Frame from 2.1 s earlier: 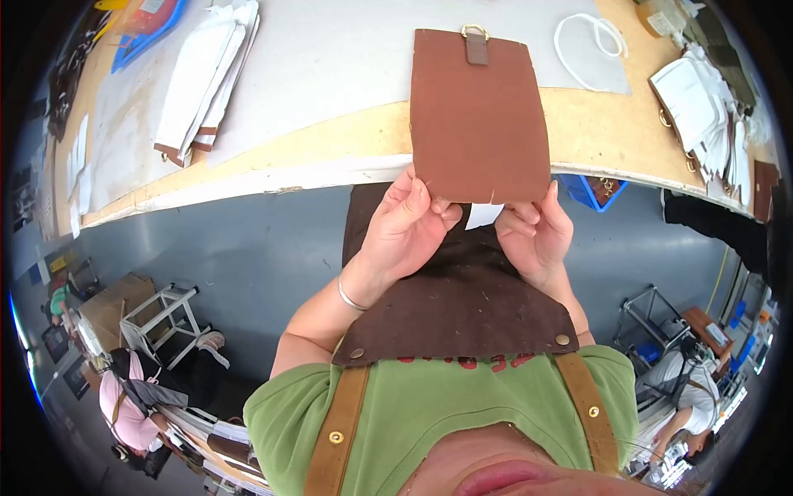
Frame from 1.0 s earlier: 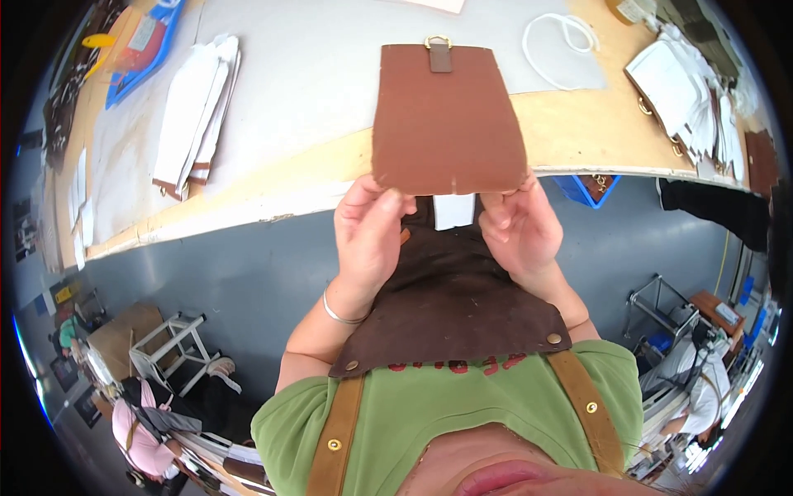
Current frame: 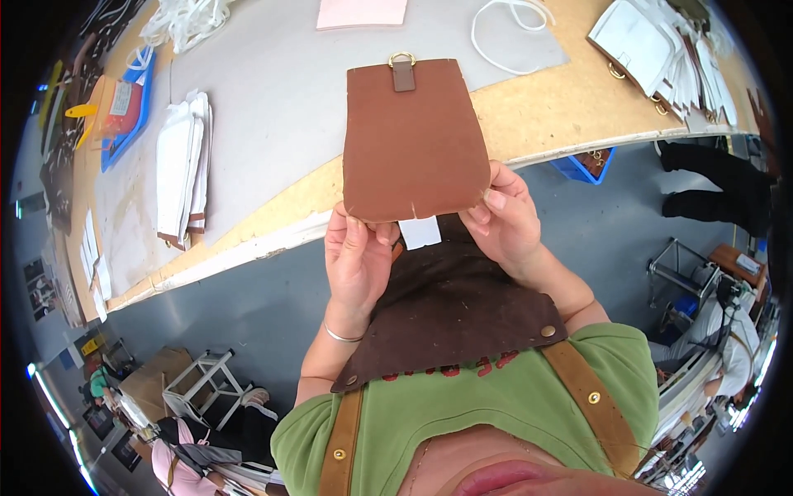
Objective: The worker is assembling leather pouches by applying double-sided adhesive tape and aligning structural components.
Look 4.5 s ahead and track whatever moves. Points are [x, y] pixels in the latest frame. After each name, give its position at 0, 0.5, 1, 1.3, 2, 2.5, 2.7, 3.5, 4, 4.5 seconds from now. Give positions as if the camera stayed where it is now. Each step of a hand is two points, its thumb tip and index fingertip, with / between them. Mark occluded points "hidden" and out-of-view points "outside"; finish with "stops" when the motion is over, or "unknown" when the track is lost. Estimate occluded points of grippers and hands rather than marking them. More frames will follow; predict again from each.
brown leather panel with brass ring and white backing: [413, 141] [429, 207] [436, 234] [509, 196] [652, 45] [651, 49] [652, 50] [627, 40] [613, 33] [617, 25]
small stack of white-backed leather panels: [632, 47] [632, 47] [632, 47] [632, 47] [632, 47] [632, 47] [632, 47] [619, 45] [608, 39] [612, 31]
left hand: [350, 218]/[363, 218] [390, 245]/[400, 220] [408, 311]/[409, 298] [429, 260]/[446, 207] [388, 105]/[385, 90] [387, 104]/[386, 93] [387, 101]/[386, 91] [384, 98]/[381, 87] stops
right hand: [497, 194]/[479, 186] [478, 272]/[446, 245] [519, 190]/[465, 156] [562, 173]/[558, 131] [645, 108]/[642, 81] [647, 100]/[641, 78] [639, 97]/[640, 82] [653, 56]/[659, 67] [642, 50]/[651, 60] [636, 35]/[647, 46]

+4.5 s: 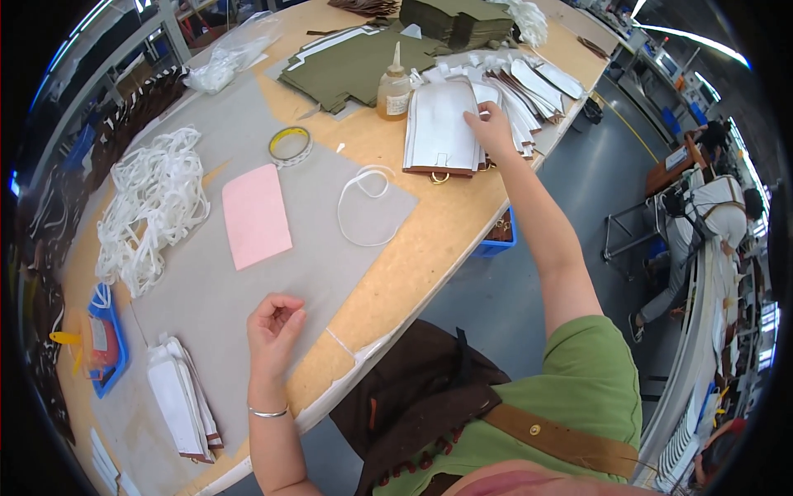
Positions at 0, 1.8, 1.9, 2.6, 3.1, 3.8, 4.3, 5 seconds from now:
brown leather panel with brass ring and white backing: [441, 126] [461, 104] [465, 101] [473, 104] stops
white adhesive tape strip: [365, 205] [365, 205] [365, 205] [365, 205] [365, 205] [365, 205] [364, 201] [380, 249]
small stack of white-backed leather panels: [441, 133] [461, 112] [465, 109] [473, 111] stops
left hand: [303, 312]/[298, 307] [296, 318]/[291, 312] [298, 317]/[293, 310] [303, 303]/[298, 295] [178, 395]/[164, 387] [163, 285]/[145, 271] [253, 294]/[244, 263] [295, 311]/[296, 317]
right hand: [461, 117]/[475, 115] [468, 105]/[482, 93] [473, 101]/[485, 89] [341, 241]/[323, 228] [304, 332]/[275, 321] [296, 317]/[272, 308] [379, 238]/[375, 226] [472, 190]/[468, 188]

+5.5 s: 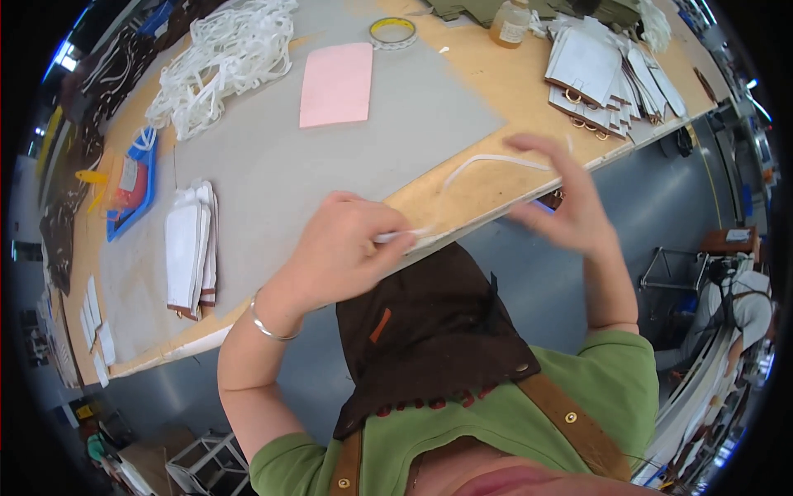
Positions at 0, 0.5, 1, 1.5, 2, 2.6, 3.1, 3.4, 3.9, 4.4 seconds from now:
white adhesive tape strip: [468, 164] [462, 233] [471, 263] [477, 286] [476, 303] [511, 280] [465, 246] [413, 254] [409, 262] [416, 235]
pink template board: [336, 84] [336, 84] [336, 84] [317, 83] [316, 78] [424, 167] [405, 187] [380, 192] [429, 165] [380, 200]
left hand: [401, 233]/[395, 236] [436, 237]/[419, 247] [419, 234]/[418, 229] [302, 95]/[267, 76] [321, 92]/[297, 87] [380, 183]/[376, 166] [377, 203]/[372, 191] [386, 203]/[370, 175] [383, 212]/[376, 199] [375, 202]/[354, 181]
right hand: [519, 201]/[523, 156] [461, 242]/[460, 222] [479, 252]/[478, 240] [475, 258]/[471, 254] [479, 285]/[474, 279] [513, 246]/[507, 237] [442, 178]/[439, 174] [410, 186]/[411, 183] [405, 214]/[406, 216] [383, 196]/[393, 198]

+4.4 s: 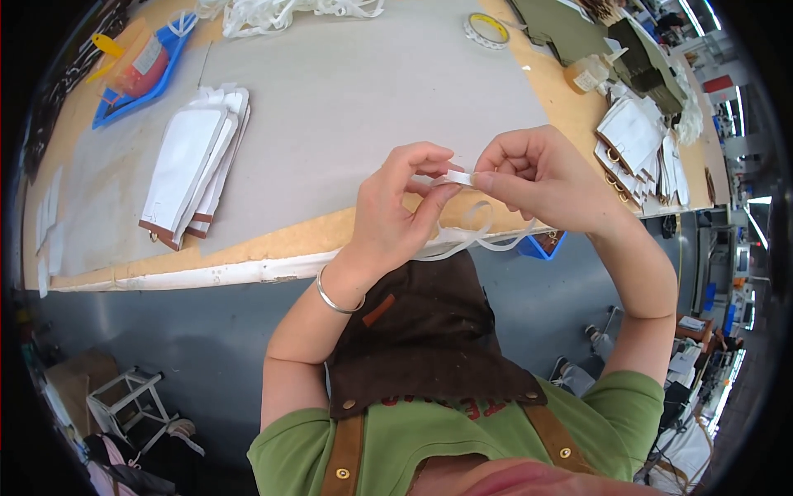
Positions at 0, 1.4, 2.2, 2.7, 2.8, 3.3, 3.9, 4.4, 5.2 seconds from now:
white adhesive tape strip: [477, 229] [483, 221] [565, 179] [547, 178] [544, 176] [552, 157] [569, 145] [520, 146] [470, 154]
pink template board: [449, 182] [469, 186] [517, 186] [511, 186] [510, 185] [506, 174] [562, 176] [521, 191] [476, 188]
left hand: [452, 183]/[445, 154] [451, 189]/[457, 181] [426, 191]/[430, 191] [414, 189]/[416, 183] [412, 189]/[416, 183] [489, 178]/[502, 150] [549, 148]/[565, 133] [428, 158]/[376, 115] [375, 181]/[310, 149]
right hand: [480, 181]/[485, 188] [484, 180]/[498, 188] [612, 178]/[608, 191] [585, 179]/[582, 189] [580, 177]/[578, 187] [566, 159]/[560, 168] [576, 151]/[563, 160] [575, 166]/[569, 178] [542, 166]/[541, 180]

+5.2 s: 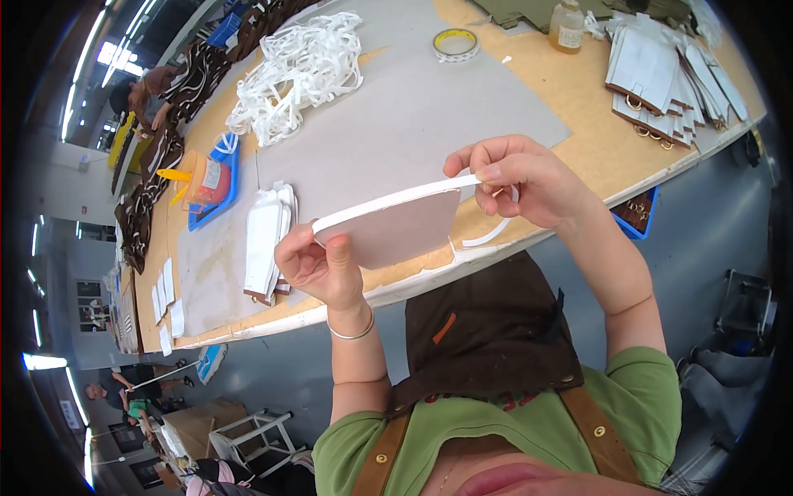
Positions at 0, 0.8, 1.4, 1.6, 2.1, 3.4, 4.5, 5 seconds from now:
white adhesive tape strip: [403, 196] [396, 197] [388, 202] [394, 214] [395, 221] [453, 226] [469, 216] [437, 218]
pink template board: [390, 228] [385, 230] [383, 236] [382, 242] [381, 251] [444, 239] [459, 232] [426, 239]
left hand: [341, 241]/[300, 234] [335, 245]/[294, 238] [374, 233]/[363, 206] [376, 225]/[380, 211] [359, 229]/[371, 218] [430, 252]/[422, 234] [443, 232]/[449, 224] [422, 262]/[405, 211]
right hand: [485, 172]/[497, 183] [475, 175]/[479, 187] [405, 201]/[403, 210] [401, 202]/[399, 212] [397, 205]/[393, 217] [473, 212]/[495, 216] [482, 224]/[480, 206] [483, 215]/[483, 210]

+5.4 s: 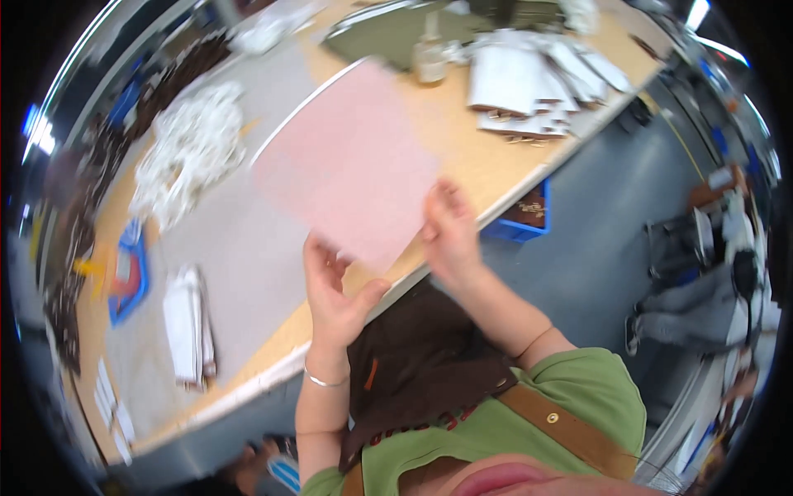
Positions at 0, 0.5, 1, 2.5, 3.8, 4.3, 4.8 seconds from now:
white adhesive tape strip: [304, 103] [259, 132] [325, 221] [388, 120] [466, 172] [413, 172] [366, 239]
pink template board: [349, 164] [295, 231] [351, 257] [417, 142] [461, 177] [377, 228] [314, 269]
brown leather panel with brass ring and white backing: [182, 329] [182, 329] [182, 329] hidden [304, 261] [294, 253] hidden
left hand: [391, 284]/[334, 219] [324, 282]/[287, 254] [371, 310]/[351, 280] [239, 261]/[230, 254] [305, 328]/[293, 288] [342, 318]/[313, 263] [312, 314]/[296, 285]
right hand: [442, 187]/[444, 176] [391, 253]/[401, 231] [404, 296]/[400, 270] [436, 160]/[419, 158] [475, 199]/[467, 223] [403, 263]/[394, 252] [378, 277]/[369, 229]

